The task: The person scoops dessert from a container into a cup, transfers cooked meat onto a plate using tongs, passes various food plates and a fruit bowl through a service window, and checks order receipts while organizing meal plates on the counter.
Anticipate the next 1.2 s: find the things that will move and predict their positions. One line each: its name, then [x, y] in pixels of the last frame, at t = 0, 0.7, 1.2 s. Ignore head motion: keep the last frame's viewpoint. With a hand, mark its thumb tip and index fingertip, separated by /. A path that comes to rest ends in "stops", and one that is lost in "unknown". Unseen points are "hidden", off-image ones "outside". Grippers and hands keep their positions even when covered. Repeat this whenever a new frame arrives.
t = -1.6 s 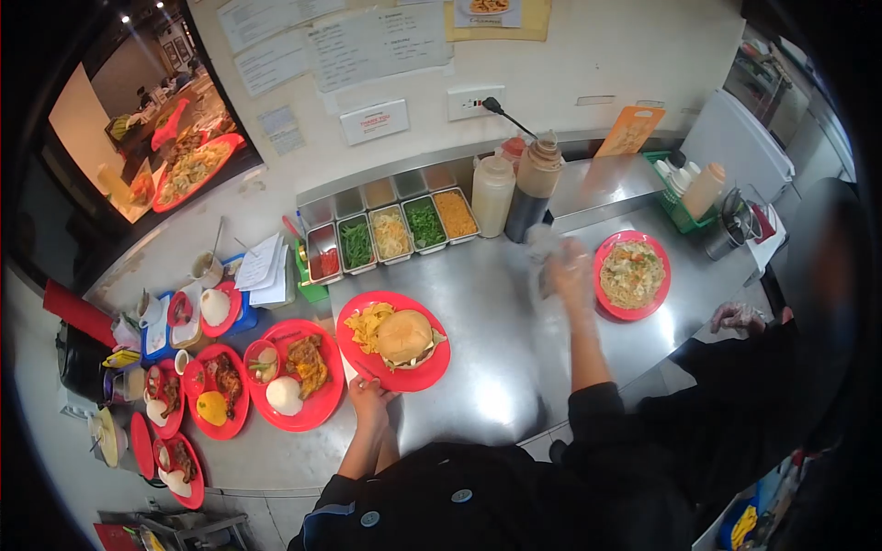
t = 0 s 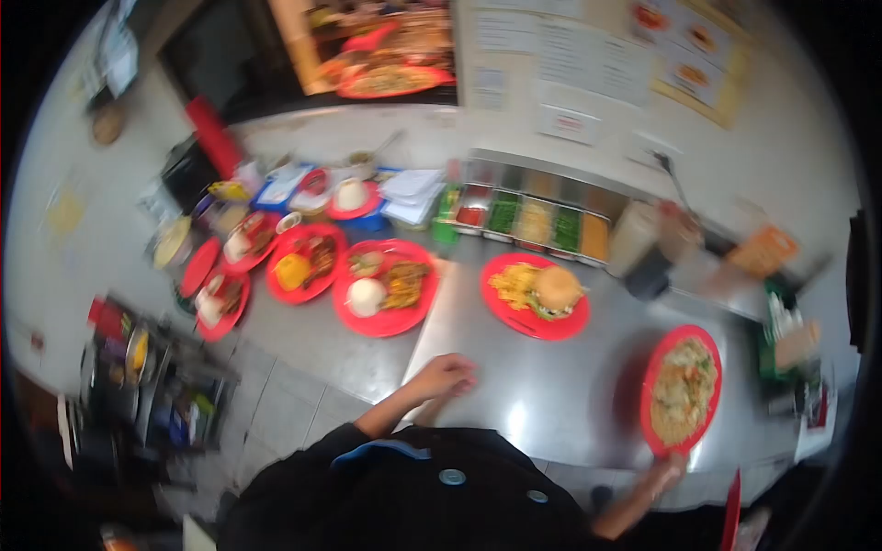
red oval plate of noodles: [681, 390] [369, 278] [322, 209]
left hand: [469, 368]/[473, 366] [367, 315]/[366, 280] [282, 243]/[293, 212]
right hand: [678, 452]/[679, 441] [478, 339]/[495, 303] [355, 267]/[385, 246]

